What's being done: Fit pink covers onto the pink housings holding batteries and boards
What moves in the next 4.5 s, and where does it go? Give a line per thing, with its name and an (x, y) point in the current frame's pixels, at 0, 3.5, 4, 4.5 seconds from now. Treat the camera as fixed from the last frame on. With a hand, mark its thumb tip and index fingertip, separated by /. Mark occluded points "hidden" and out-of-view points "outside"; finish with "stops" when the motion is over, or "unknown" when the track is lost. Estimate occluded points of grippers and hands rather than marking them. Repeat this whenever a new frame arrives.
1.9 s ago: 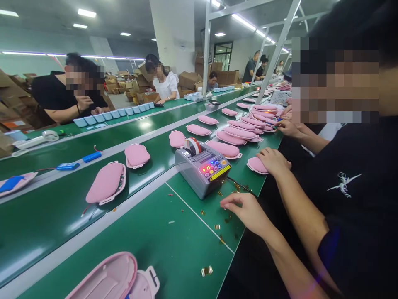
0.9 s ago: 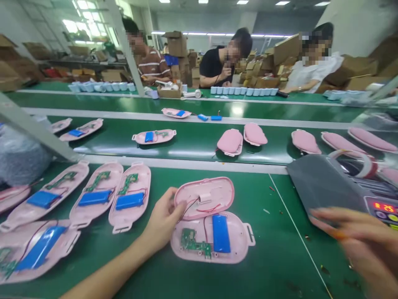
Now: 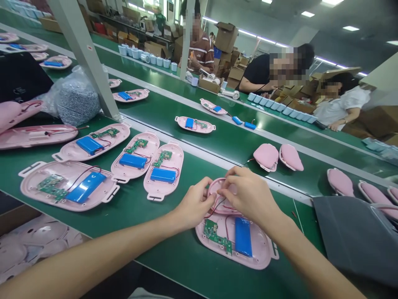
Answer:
pink cover with wires: (225, 196) (269, 149) stops
pink cover with wires: hidden hidden (316, 275) (268, 205)
pink housing with battery and board: hidden (260, 260) (238, 243) (243, 240)
left hand: (218, 194)/(218, 194) (275, 238)/(264, 226) (236, 210)/(233, 208) (239, 213)/(245, 218)

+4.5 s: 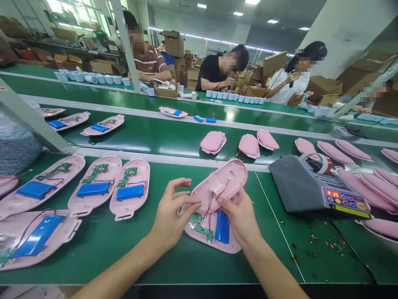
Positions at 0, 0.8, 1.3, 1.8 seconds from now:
pink cover with wires: (219, 187) (213, 197) hidden hidden
left hand: (197, 203)/(202, 205) (203, 198)/(198, 193) unknown
right hand: (215, 198)/(222, 181) (197, 190)/(198, 184) (376, 222)/(338, 219) (333, 218)/(326, 222)

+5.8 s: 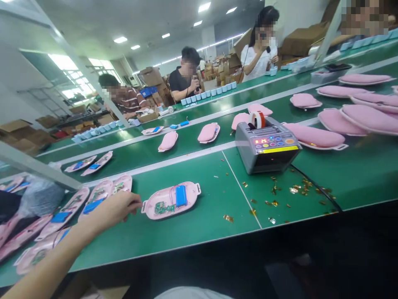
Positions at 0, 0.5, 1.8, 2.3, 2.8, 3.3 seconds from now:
pink cover with wires: hidden (215, 213) (153, 186) (151, 187) (158, 184) (164, 181)
left hand: (143, 207)/(136, 219) (148, 192)/(151, 197) (145, 186)/(147, 184) (147, 186)/(149, 185) unknown

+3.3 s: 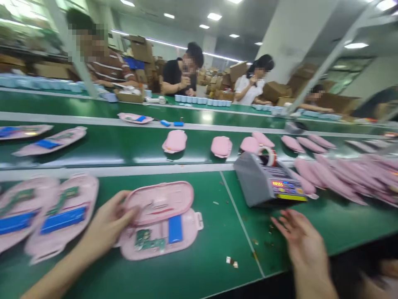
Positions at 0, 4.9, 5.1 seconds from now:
pink cover with wires: (159, 203) (154, 142) (154, 142)
pink housing with battery and board: hidden (187, 247) (179, 242)
left hand: (142, 209)/(138, 204) (171, 225)/(166, 225) (169, 217)/(169, 218)
right hand: (289, 215)/(289, 216) (353, 204)/(364, 239) (299, 221)/(286, 230)

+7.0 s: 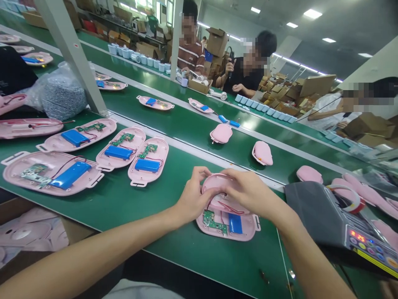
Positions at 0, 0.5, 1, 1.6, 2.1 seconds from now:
pink cover with wires: (225, 194) (229, 198) (222, 193) (229, 199) (235, 193)
left hand: (220, 189)/(210, 177) (218, 190)/(214, 179) (225, 194)/(220, 180) (233, 199)/(225, 194) (231, 186)/(220, 189)
right hand: (226, 186)/(219, 177) (222, 190)/(228, 192) (226, 186)/(232, 188) (236, 198)/(237, 188) (370, 260)/(341, 255)

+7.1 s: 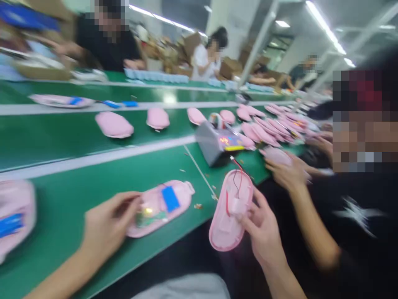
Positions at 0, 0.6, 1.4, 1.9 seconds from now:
pink cover with wires: hidden (162, 184) (134, 190) (135, 184)
pink housing with battery and board: (159, 208) (152, 207) (146, 209) (146, 209)
left hand: (138, 202)/(139, 201) (118, 195)/(126, 194) (124, 192)/(113, 184) (122, 186)/(118, 192)

